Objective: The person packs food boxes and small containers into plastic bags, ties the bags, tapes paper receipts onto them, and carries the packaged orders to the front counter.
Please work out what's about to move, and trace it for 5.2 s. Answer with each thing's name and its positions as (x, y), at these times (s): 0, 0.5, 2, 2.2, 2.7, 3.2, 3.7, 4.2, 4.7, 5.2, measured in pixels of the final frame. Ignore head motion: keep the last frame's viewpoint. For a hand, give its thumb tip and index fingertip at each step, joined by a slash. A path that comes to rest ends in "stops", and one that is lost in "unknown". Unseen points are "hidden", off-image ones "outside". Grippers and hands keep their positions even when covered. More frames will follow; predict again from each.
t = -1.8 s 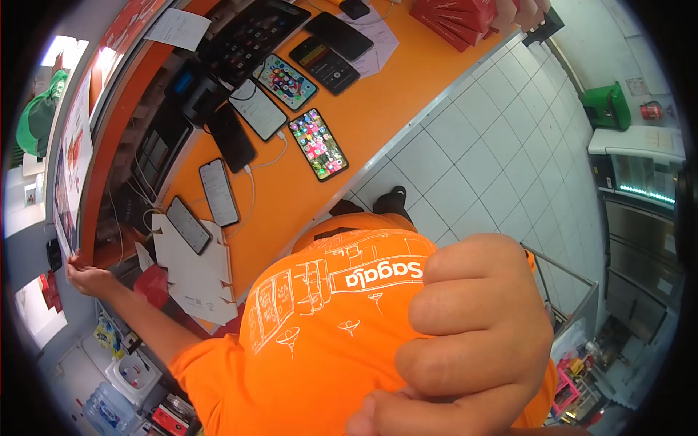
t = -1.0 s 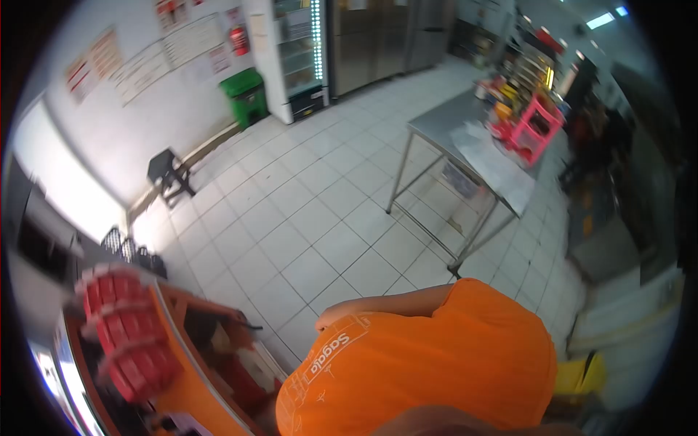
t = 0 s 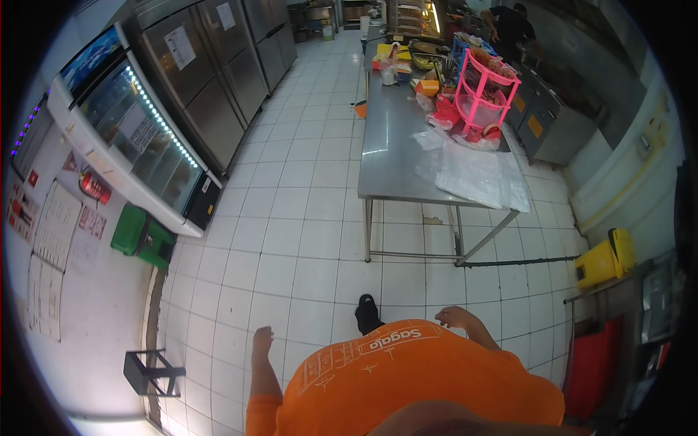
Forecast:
small round container in clear plastic bag: (389, 74) (389, 74) (385, 76) (393, 88) stops
black pen: hidden hidden (384, 55) (384, 55) (384, 55) (387, 79) (405, 73) (406, 86) (415, 76) (421, 84)
orange Mang Katsu food box: (428, 87) (428, 87) (428, 87) (428, 87) (428, 87) (428, 87) (402, 71) (394, 76) stops
left hand: (267, 327)/(271, 329) (293, 281)/(295, 284) (352, 65)/(354, 68) (368, 54)/(372, 59) (366, 59)/(369, 65) (360, 59)/(362, 64) (357, 59)/(359, 64) (357, 64)/(359, 69) (364, 66)/(366, 71) (373, 74)/(374, 80)
right hand: (433, 316)/(436, 319) (361, 169)/(362, 173) (377, 70)/(387, 69) (387, 81)/(397, 83) (392, 82)/(402, 83) (388, 77)/(391, 78) (389, 65)/(409, 64) (387, 67)/(407, 69) (399, 50)/(404, 51) (439, 155)/(448, 157)

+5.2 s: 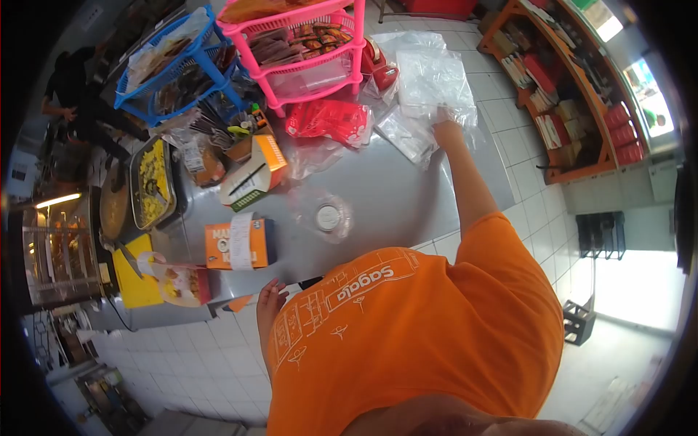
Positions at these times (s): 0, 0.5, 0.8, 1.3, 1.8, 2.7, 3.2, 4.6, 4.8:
large clear plastic bag: (436, 87) (436, 88) (440, 92) (432, 213) (338, 340) (326, 380) (334, 357) (381, 332) (397, 293)
left hand: (275, 286)/(277, 279) (323, 283)/(323, 277) (328, 293)/(328, 286) (360, 285)/(361, 276) (302, 352)/(331, 318) (330, 369)/(344, 362) (288, 372)/(280, 369) (331, 346)/(333, 336) (349, 303)/(346, 298)
right hand: (438, 122)/(440, 110) (433, 122)/(441, 118) (445, 119)/(448, 118) (452, 192)/(450, 193) (363, 306)/(359, 319) (339, 389)/(347, 381) (404, 318)/(408, 314) (450, 283)/(440, 285) (442, 266)/(451, 246)

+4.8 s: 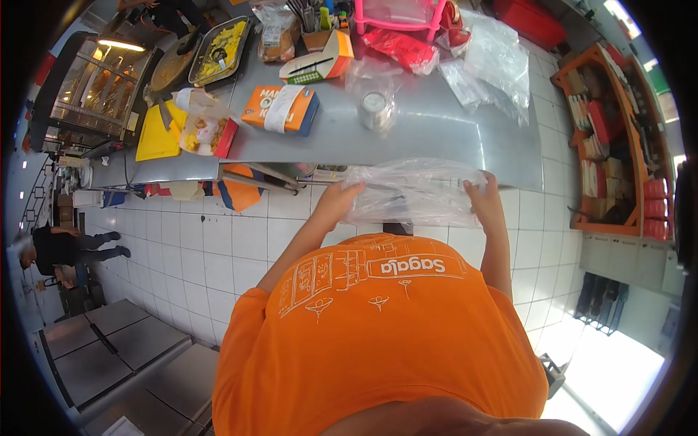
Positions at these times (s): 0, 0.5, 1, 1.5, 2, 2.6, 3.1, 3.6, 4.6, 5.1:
orange Mang Katsu food box: (280, 109) (280, 109) (280, 109) (280, 109) (273, 106) (271, 110) (268, 109) (288, 124) (282, 117) (282, 120)
white paper receipt: (281, 108) (281, 108) (281, 108) (281, 108) (276, 109) (279, 124) (352, 71) (352, 81) stops
large clear plastic bag: (412, 193) (420, 151) (418, 146) (423, 127) (436, 141) (438, 148) stops
small clear plastic packet: (370, 73) (359, 71) (419, 132) hidden hidden hidden hidden hidden hidden hidden
left hand: (362, 185)/(359, 189) (390, 137)/(388, 161) (393, 127)/(401, 144) (393, 129)/(392, 138) (373, 148)/(381, 152) (362, 138)/(368, 145) (242, 125)/(237, 119) (267, 126)/(264, 130) (256, 117)/(259, 110) (265, 138)/(258, 115)
right hand: (466, 180)/(477, 172) (384, 75)/(381, 64) (441, 129)/(446, 129) (391, 120)/(377, 110) (273, 125)/(268, 84) (269, 131)/(267, 101) (295, 71)/(300, 56) (310, 116)/(317, 95) (293, 127)/(320, 100) (298, 130)/(316, 99)

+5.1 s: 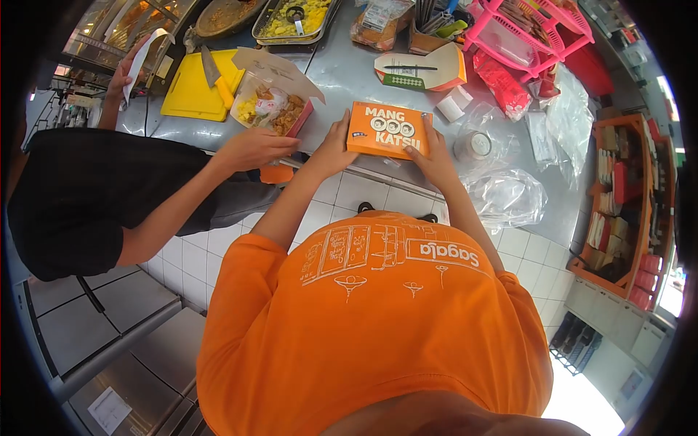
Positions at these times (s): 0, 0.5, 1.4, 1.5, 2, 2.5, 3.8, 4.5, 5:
orange Mang Katsu food box: (388, 131) (388, 127) (387, 128) (389, 128) (390, 129) (393, 136) (528, 213) (535, 204) (603, 226)
large clear plastic bag: (505, 198) (505, 198) (505, 198) (505, 198) (505, 198) (505, 198) (512, 200) (554, 207) (561, 211)
left hand: (360, 143)/(356, 112) (366, 151)/(368, 119) (368, 151)/(365, 119) (368, 152)/(364, 119) (371, 157)/(364, 122) (334, 152)/(318, 130) (496, 190)/(488, 184) (568, 178)/(565, 180) (586, 209)/(575, 200)
right hand: (405, 150)/(427, 118) (404, 154)/(409, 123) (410, 151)/(416, 121) (411, 156)/(418, 121) (409, 159)/(422, 123) (389, 162)/(365, 113) (519, 229)/(518, 204) (546, 229)/(544, 198) (615, 250)/(618, 244)

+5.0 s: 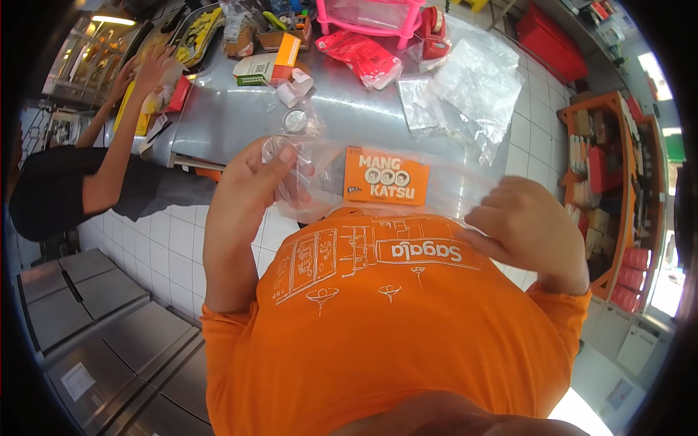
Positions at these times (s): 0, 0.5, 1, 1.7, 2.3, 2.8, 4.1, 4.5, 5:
orange Mang Katsu food box: (386, 178) (375, 178) (377, 186) (379, 192) (383, 187) (513, 177) (365, 169) (365, 159) (366, 157)
large clear plastic bag: (371, 174) (392, 156) (357, 150) (407, 162) (343, 131) (464, 114) (384, 159) (370, 156) (365, 163)
left hand: (287, 150)/(302, 146) (329, 159)/(343, 136) (385, 169)/(380, 140) (395, 169)/(393, 128) (389, 121)/(390, 113) (519, 95)/(514, 91) (370, 181)/(369, 165) (365, 176)/(365, 169) (359, 173)/(361, 166)
right hand: (472, 226)/(483, 215) (484, 126)/(481, 100) (362, 175)/(347, 154) (383, 167)/(379, 149) (402, 178)/(425, 116) (486, 201)/(580, 193) (329, 42)/(329, 42) (287, 11)/(288, 12) (389, 65)/(394, 68)

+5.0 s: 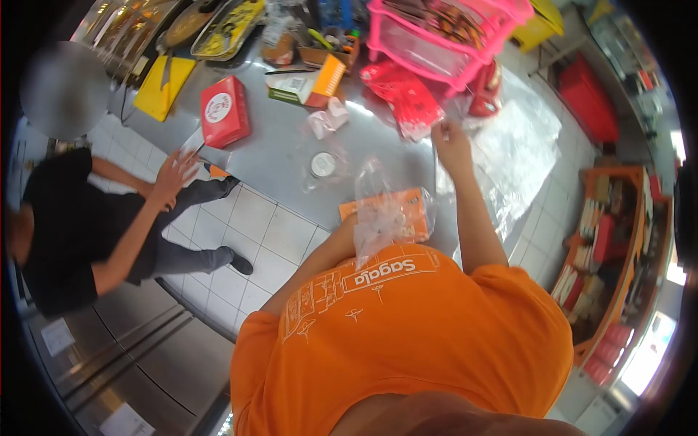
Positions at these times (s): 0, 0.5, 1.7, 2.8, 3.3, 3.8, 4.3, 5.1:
orange Mang Katsu food box: (387, 217) (390, 223) (385, 229) (381, 242) (385, 239) (383, 247) stops
large clear plastic bag: (384, 213) (373, 220) (376, 221) (387, 255) (386, 248) (379, 226) stops
left hand: (376, 234)/(380, 224) (385, 225)/(378, 215) (380, 232)/(384, 213) (377, 258)/(383, 246) (380, 262)/(385, 247) (379, 242)/(381, 228) (380, 243)/(381, 227) (385, 243)/(378, 235)
right hand: (435, 127)/(439, 128) (444, 218)/(445, 214) (443, 229)/(446, 226) (398, 250)/(396, 238) (398, 249)/(397, 244) (396, 248)/(396, 241) (398, 239)/(400, 234) (394, 266)/(399, 260)

